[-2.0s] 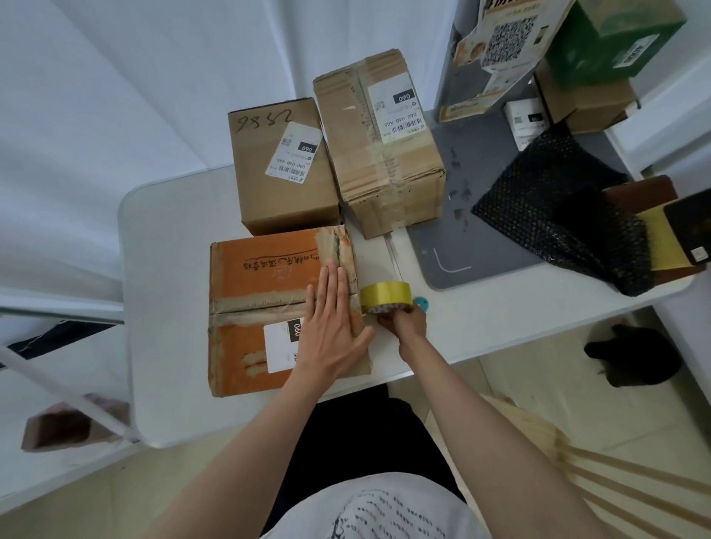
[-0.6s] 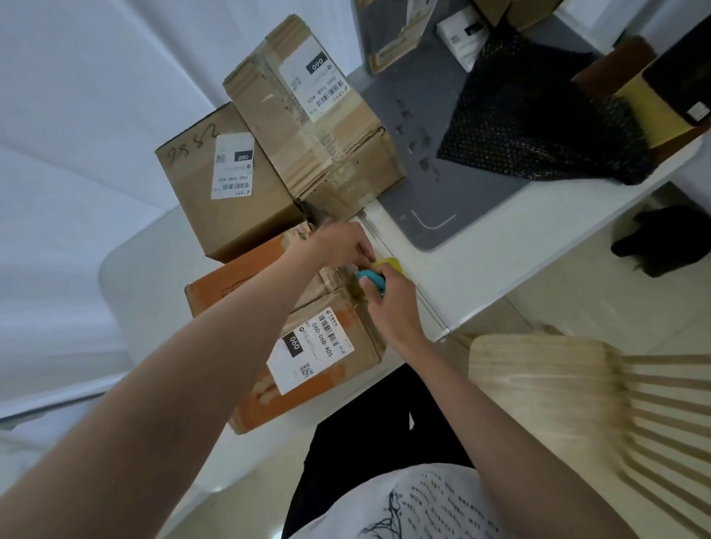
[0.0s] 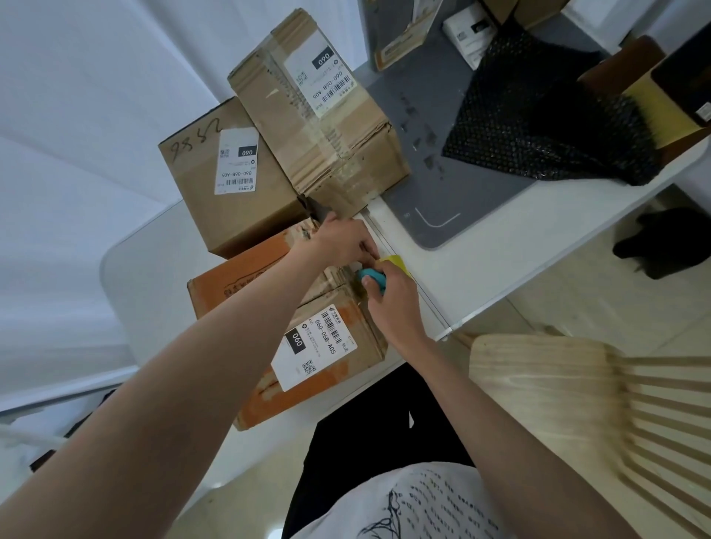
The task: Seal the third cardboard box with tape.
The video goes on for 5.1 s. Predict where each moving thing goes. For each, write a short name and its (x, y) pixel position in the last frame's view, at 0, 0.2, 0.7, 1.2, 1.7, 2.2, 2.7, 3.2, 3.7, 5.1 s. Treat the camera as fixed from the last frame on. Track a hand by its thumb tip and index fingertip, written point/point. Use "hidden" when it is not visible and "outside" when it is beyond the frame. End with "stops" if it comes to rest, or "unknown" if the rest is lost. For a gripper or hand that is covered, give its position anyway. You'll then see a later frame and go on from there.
yellow tape roll: (391, 267) (393, 267) (383, 277) (382, 276) (386, 272) (382, 265) (339, 239) (317, 255) (306, 259) (323, 256)
small teal oval cutter: (372, 279) (368, 280) (392, 299) (444, 270) (430, 269) stops
left hand: (373, 256)/(376, 256) (369, 253)/(375, 256) (374, 262)/(375, 257) (375, 260)/(375, 256) (376, 260)/(375, 256) (379, 252)/(385, 251) (348, 232)/(324, 191) (275, 227)/(287, 219) (261, 229)/(261, 226) (279, 259)/(268, 235)
right hand: (365, 275)/(369, 267) (362, 275)/(363, 267) (387, 302)/(386, 290) (436, 282)/(448, 269) (353, 299)/(346, 271) (402, 272)/(395, 235) (349, 271)/(353, 265) (335, 294)/(340, 280) (326, 292)/(323, 282) (325, 275)/(326, 271)

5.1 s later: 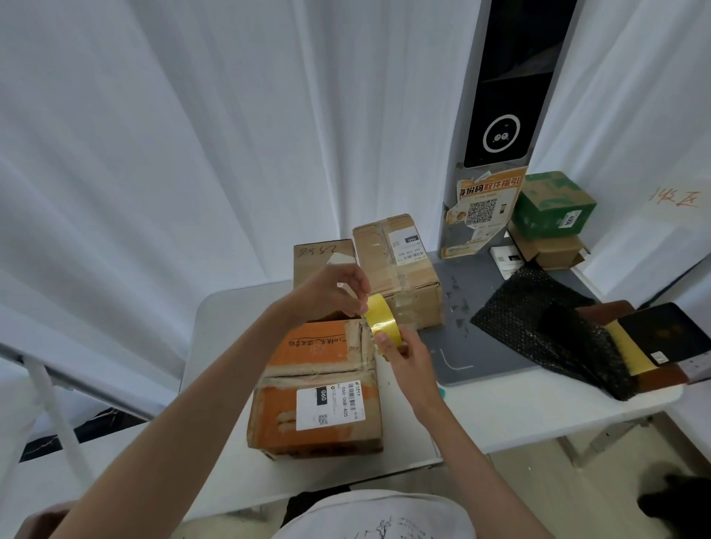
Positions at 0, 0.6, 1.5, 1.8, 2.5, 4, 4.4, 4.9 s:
yellow tape roll: (383, 321) (383, 345) (382, 333) (383, 333) (384, 334) (377, 331) (382, 332) (385, 332)
left hand: (364, 310)/(364, 296) (373, 340)/(369, 328) (380, 328)/(380, 308) (382, 325)/(383, 306) (392, 319)/(385, 309) (379, 320)/(372, 310) (381, 321)/(372, 311) (376, 326)/(375, 323)
right hand: (379, 334)/(378, 335) (376, 351)/(381, 356) (378, 350)/(381, 352) stops

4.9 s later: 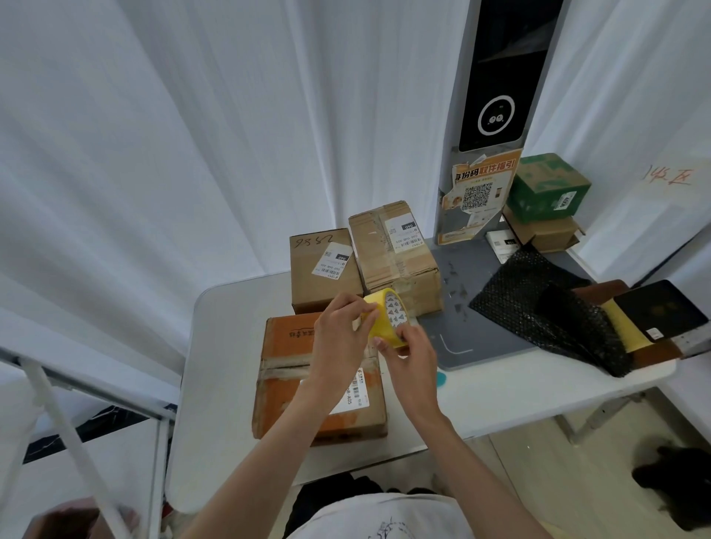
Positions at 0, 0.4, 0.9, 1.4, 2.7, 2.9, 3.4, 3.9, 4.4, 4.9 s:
yellow tape roll: (387, 318) (381, 320) (388, 335) (383, 326) (352, 321) (356, 317) (359, 315) (361, 314) (359, 316) (357, 319)
left hand: (378, 312)/(377, 309) (361, 305)/(361, 309) (353, 301)/(351, 301) (372, 321)/(369, 297) (348, 270)/(339, 297) (353, 267)/(346, 293) (350, 264)/(353, 282) (346, 265)/(345, 287) (344, 268)/(341, 292) (344, 265)/(339, 298)
right hand: (374, 336)/(388, 336) (370, 333)/(383, 332) (383, 339)/(387, 344) (376, 334)/(377, 324) (351, 344)/(352, 331) (353, 343)/(353, 328) (354, 338)/(354, 323) (351, 337)/(353, 316) stops

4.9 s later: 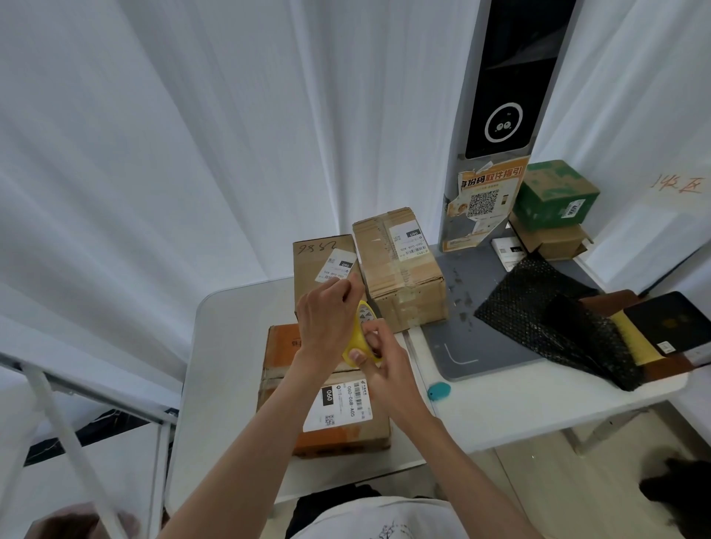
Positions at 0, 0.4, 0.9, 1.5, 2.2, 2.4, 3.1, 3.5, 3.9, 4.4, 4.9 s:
yellow tape roll: (361, 332) (358, 336) (362, 339) (362, 337) (365, 339) (358, 340) (368, 345) (367, 341) (367, 346) (362, 353) (360, 356)
left hand: (349, 277)/(343, 311) (347, 274)/(345, 309) (354, 286)/(350, 314) (351, 280)/(353, 313) (361, 312)/(366, 315) (352, 313)/(356, 312) (344, 316)/(349, 321) (350, 322)/(344, 319) (343, 328)/(337, 323) (334, 340)/(333, 331) (335, 346)/(333, 337)
right hand: (352, 349)/(356, 332) (348, 346)/(353, 332) (348, 343)/(356, 327) (352, 343)/(360, 331) (355, 342)/(364, 328) (351, 348)/(359, 334) (358, 338)/(360, 341) (354, 336)/(358, 339) (368, 340)/(365, 343) (357, 351)/(357, 347) (352, 355)/(355, 355)

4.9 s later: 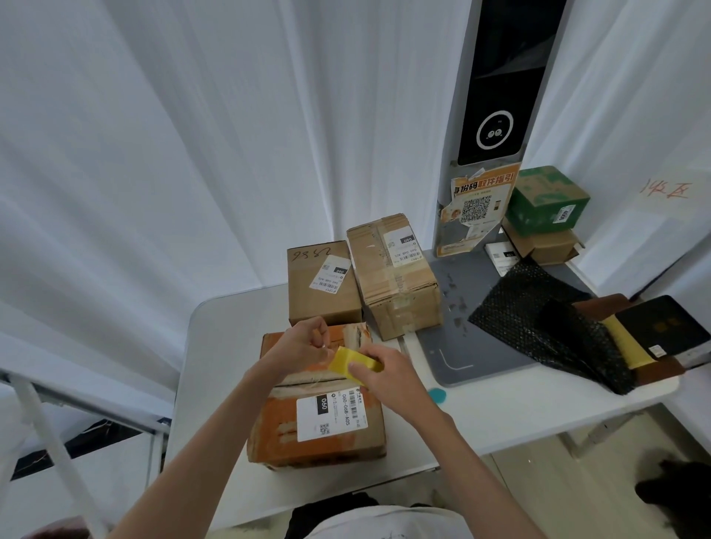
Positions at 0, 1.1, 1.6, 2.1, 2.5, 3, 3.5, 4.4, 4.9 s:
yellow tape roll: (354, 365) (370, 376) (366, 386) (368, 392) (353, 383) (320, 373) (297, 368) (282, 355) (292, 362)
orange cardboard box: (317, 393) (317, 393) (317, 393) (317, 393) (317, 393) (317, 393) (321, 392) (340, 383) (331, 386)
left hand: (329, 354)/(327, 346) (317, 341)/(307, 324) (319, 332)/(317, 322) (319, 336)/(318, 331) (312, 335)/(297, 316) (340, 409)/(321, 335) (316, 395)/(295, 338) (298, 378)/(275, 332) (308, 384)/(284, 335)
right hand: (346, 364)/(349, 364) (364, 362)/(367, 367) (353, 376)/(352, 386) (348, 367)/(349, 396) (340, 364)/(340, 389) (312, 370)/(306, 375) (354, 360)/(383, 356) (374, 341)/(374, 355) (361, 368)/(367, 346)

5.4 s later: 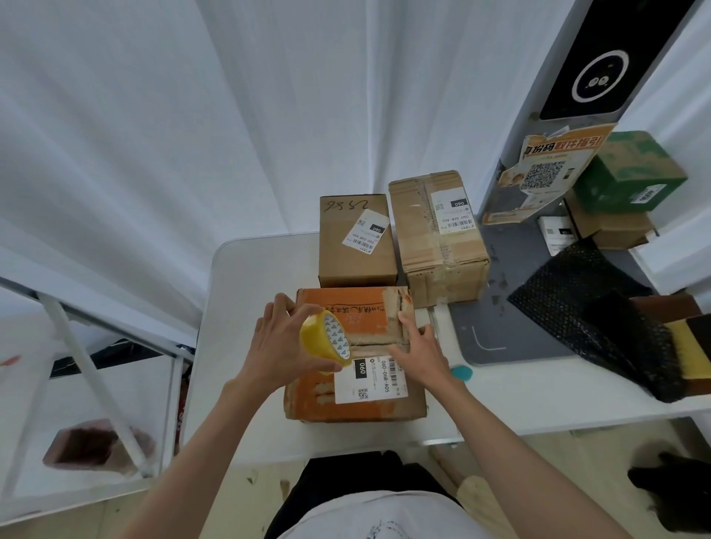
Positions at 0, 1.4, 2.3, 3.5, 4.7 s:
yellow tape roll: (327, 338) (404, 355) (403, 341) (402, 343) (415, 360)
left hand: (341, 364)/(321, 305) (388, 278)/(394, 267) (392, 283)/(395, 276) (392, 281)/(396, 290) (389, 289)/(388, 287)
right hand: (391, 345)/(402, 312) (391, 353)/(389, 356) (394, 330)/(390, 339) (394, 329)/(390, 340) (410, 354)/(404, 365)

